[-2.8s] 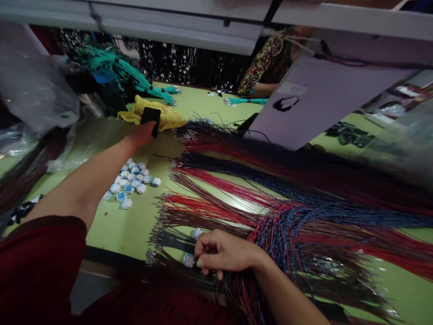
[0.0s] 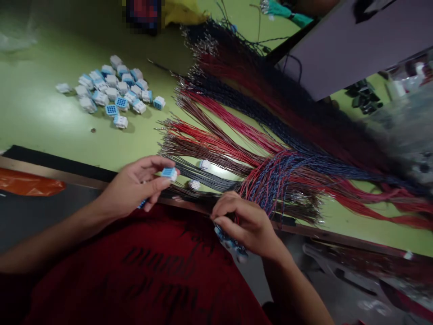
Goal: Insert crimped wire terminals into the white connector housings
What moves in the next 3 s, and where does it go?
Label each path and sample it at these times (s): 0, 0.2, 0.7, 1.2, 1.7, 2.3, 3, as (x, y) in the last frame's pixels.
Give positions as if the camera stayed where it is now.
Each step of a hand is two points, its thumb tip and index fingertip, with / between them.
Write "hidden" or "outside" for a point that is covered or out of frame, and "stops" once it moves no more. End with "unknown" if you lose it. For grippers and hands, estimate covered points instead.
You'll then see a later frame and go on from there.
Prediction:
handful of white and blue connector housings: (167, 175) (182, 185) (176, 181) (173, 185) (170, 189) (173, 194) (177, 189)
thin dark wire with crimped terminal: (212, 218) (181, 222) (207, 195) (177, 215) (188, 202) (198, 190) (194, 191)
left hand: (175, 179)/(172, 165) (188, 192)/(182, 174) (179, 179)/(179, 171) unknown
right hand: (209, 217)/(211, 221) (192, 220)/(193, 223) (212, 206)/(206, 199) (181, 216)/(177, 218) unknown

